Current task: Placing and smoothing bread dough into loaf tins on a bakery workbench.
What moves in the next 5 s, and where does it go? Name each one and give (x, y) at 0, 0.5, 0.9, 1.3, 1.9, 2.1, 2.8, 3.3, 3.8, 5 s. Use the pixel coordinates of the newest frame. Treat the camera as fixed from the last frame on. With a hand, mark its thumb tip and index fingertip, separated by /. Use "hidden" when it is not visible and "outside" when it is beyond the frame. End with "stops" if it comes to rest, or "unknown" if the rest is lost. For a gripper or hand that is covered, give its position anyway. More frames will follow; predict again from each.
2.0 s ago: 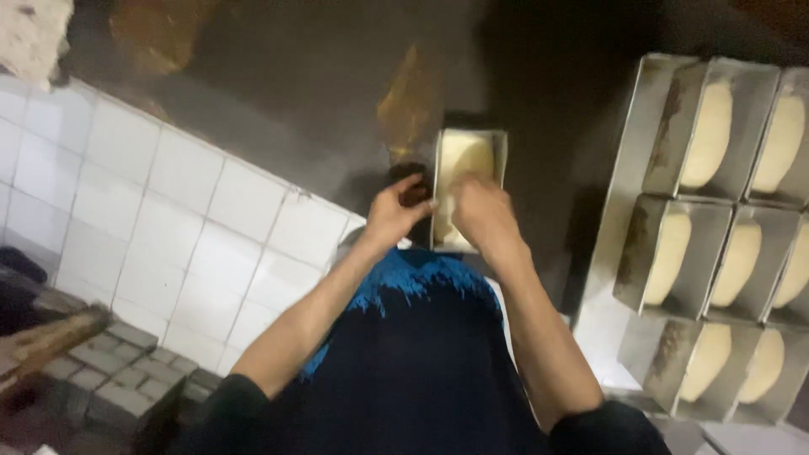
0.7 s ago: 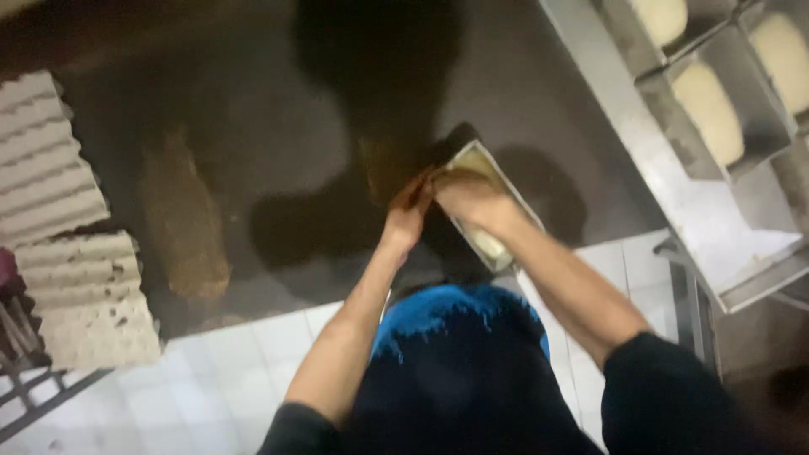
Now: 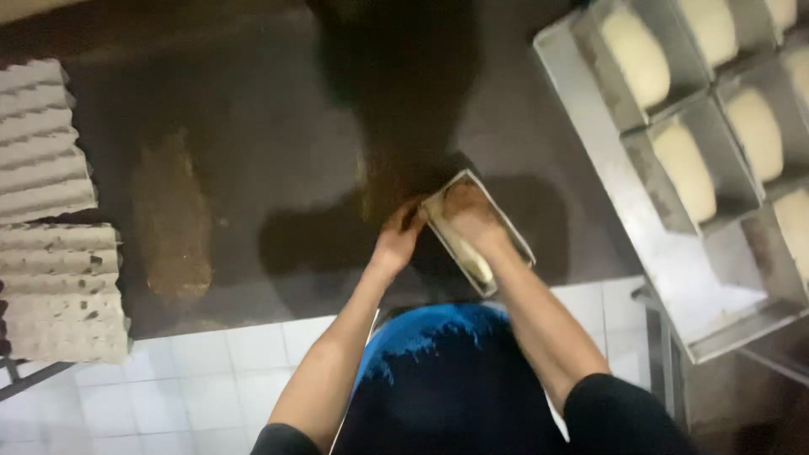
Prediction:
metal loaf tin with dough: (477, 233) (473, 221) (473, 220) (473, 216) (472, 218) (473, 228) (470, 228) (472, 222) (472, 217) (465, 222)
right hand: (462, 200)/(472, 191) (471, 228)/(472, 229) (495, 255)/(493, 255) (470, 245)/(472, 240) (445, 211)/(426, 204) (447, 220)/(421, 208) (431, 209)/(434, 202) (444, 226)/(457, 232) (451, 211)/(457, 210) (438, 218)/(419, 208)

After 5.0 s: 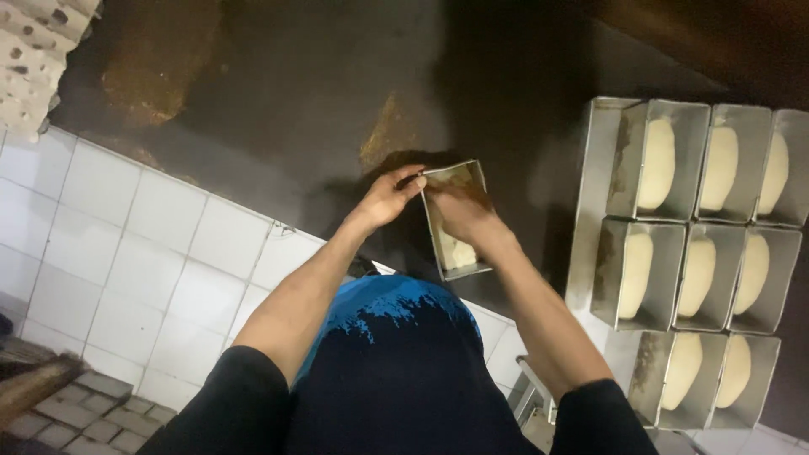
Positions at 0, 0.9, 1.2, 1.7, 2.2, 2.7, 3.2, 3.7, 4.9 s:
right hand: (441, 204)/(427, 188) (436, 191)/(437, 190) (439, 202)/(426, 186) (448, 207)/(428, 179) (456, 230)/(454, 226) (432, 221)/(429, 218) (431, 203)/(431, 203) (442, 233)/(440, 240) (437, 221)/(437, 217)

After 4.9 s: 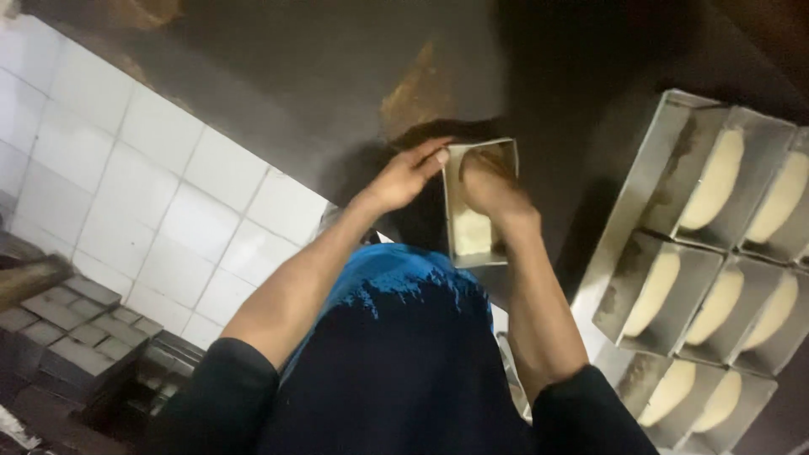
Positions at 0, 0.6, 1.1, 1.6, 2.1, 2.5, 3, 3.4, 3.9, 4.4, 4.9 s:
metal loaf tin with dough: (482, 202) (477, 222) (483, 182) (484, 172) (483, 177) (487, 179) (479, 173) (483, 183) (483, 180) stops
left hand: (444, 159)/(448, 145) (497, 214)/(531, 205) (459, 191)/(450, 182) (457, 193)/(457, 168) (450, 198)/(450, 177) (451, 208)/(444, 173) (445, 220)/(438, 175) (447, 218)/(439, 176) (447, 221)/(441, 182) (447, 222)/(440, 186) (447, 216)/(443, 176)
right hand: (464, 195)/(464, 189) (579, 216)/(572, 207) (548, 231)/(547, 225) (463, 194)/(467, 190) (463, 226)/(467, 222) (459, 209)/(463, 197) (470, 184)/(460, 175) (471, 171)/(467, 161) (461, 190)/(463, 177) (460, 216)/(473, 214) (456, 223)/(457, 214)

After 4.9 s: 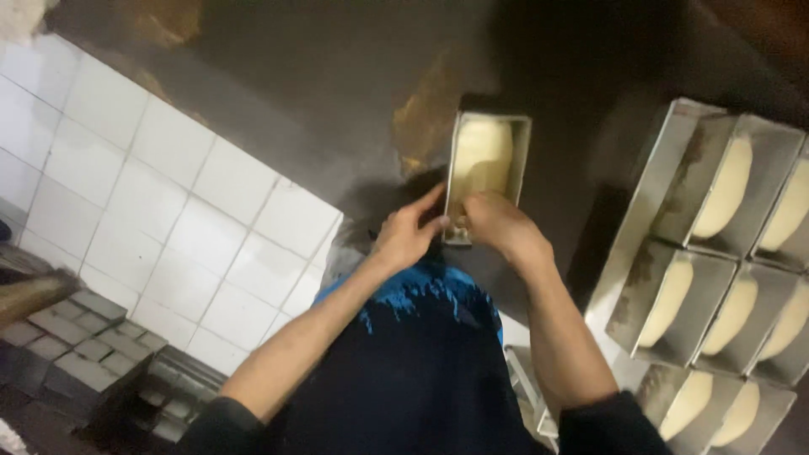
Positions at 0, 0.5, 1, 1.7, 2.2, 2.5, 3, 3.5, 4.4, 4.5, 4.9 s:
left hand: (446, 219)/(443, 178) (443, 218)/(437, 181) (440, 217)/(436, 180) (439, 222)/(433, 187) (439, 219)/(431, 184) (437, 230)/(435, 192) (439, 232)/(437, 192) (438, 230)/(432, 192) (439, 229)/(434, 190) (439, 219)/(435, 180) (438, 228)/(432, 193)
right hand: (455, 226)/(457, 218) (441, 226)/(458, 214) (460, 195)/(449, 185) (451, 159)/(447, 150) (441, 224)/(457, 214) (446, 230)/(455, 229) (468, 242)/(466, 241) (471, 225)/(471, 225) (458, 168)/(453, 158) (458, 156)/(453, 145) (449, 202)/(451, 188)

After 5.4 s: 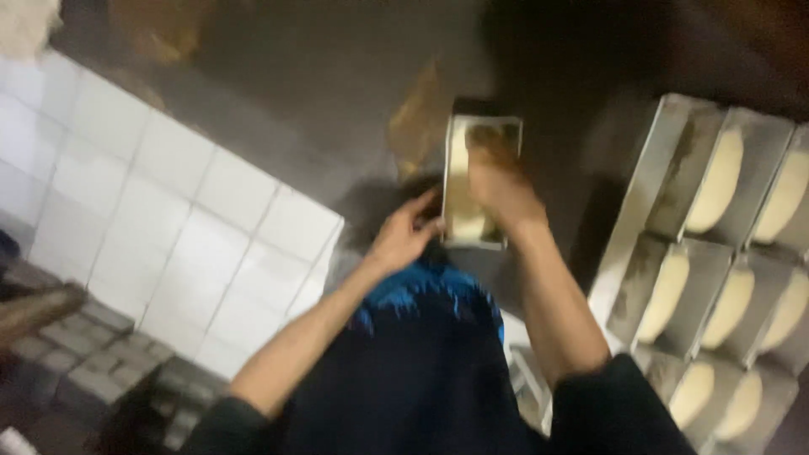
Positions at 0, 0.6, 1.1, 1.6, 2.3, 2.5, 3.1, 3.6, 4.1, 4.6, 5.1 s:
metal loaf tin with dough: (480, 182) (484, 202) (481, 185) (480, 190) (477, 195) (477, 188) (476, 190) (477, 189) (481, 192) (481, 208) (480, 192)
left hand: (444, 232)/(435, 201) (442, 228)/(438, 197) (447, 234)/(444, 199) (450, 226)/(445, 193) (449, 234)/(440, 196) (449, 237)/(439, 200) (445, 234)/(434, 193) (447, 241)/(438, 199) (450, 248)/(436, 210) (448, 247)/(437, 210) (446, 227)/(437, 188)
right hand: (465, 180)/(462, 178) (484, 160)/(491, 148) (450, 181)/(453, 170) (459, 162)/(457, 163) (456, 188)/(458, 181) (447, 180)/(445, 169) (460, 236)/(462, 223) (461, 210)/(460, 208) (470, 176)/(463, 166) (460, 184)/(453, 167) (458, 202)/(453, 191)

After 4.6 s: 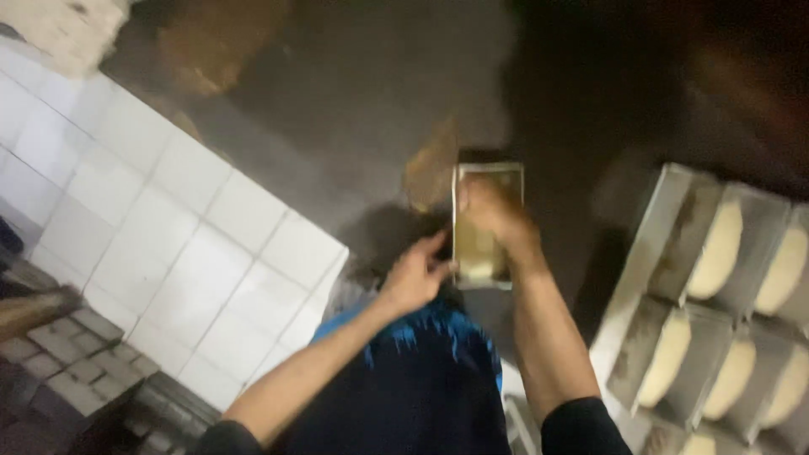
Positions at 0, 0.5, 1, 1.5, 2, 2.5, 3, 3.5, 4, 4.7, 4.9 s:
metal loaf tin with dough: (487, 225) (486, 210) (487, 206) (487, 199) (490, 205) (492, 212) (486, 209) (483, 223) (485, 210) (480, 225) (481, 231)
left hand: (455, 260)/(446, 223) (453, 240)/(447, 202) (454, 244)/(449, 205) (455, 247)/(451, 209) (454, 251)/(451, 211) (456, 255)/(449, 216) (452, 255)/(441, 223) (449, 252)/(442, 219) (451, 242)/(444, 203) (450, 257)/(448, 216) (454, 256)/(446, 214)
right hand: (466, 202)/(461, 185) (463, 218)/(459, 208) (459, 226)/(460, 223) (467, 250)/(468, 247) (465, 214)/(460, 212) (474, 203)/(468, 194) (478, 195)/(475, 186) (475, 204)/(477, 202) (469, 252)/(470, 244) (467, 201)/(466, 203) (473, 186)/(472, 177)

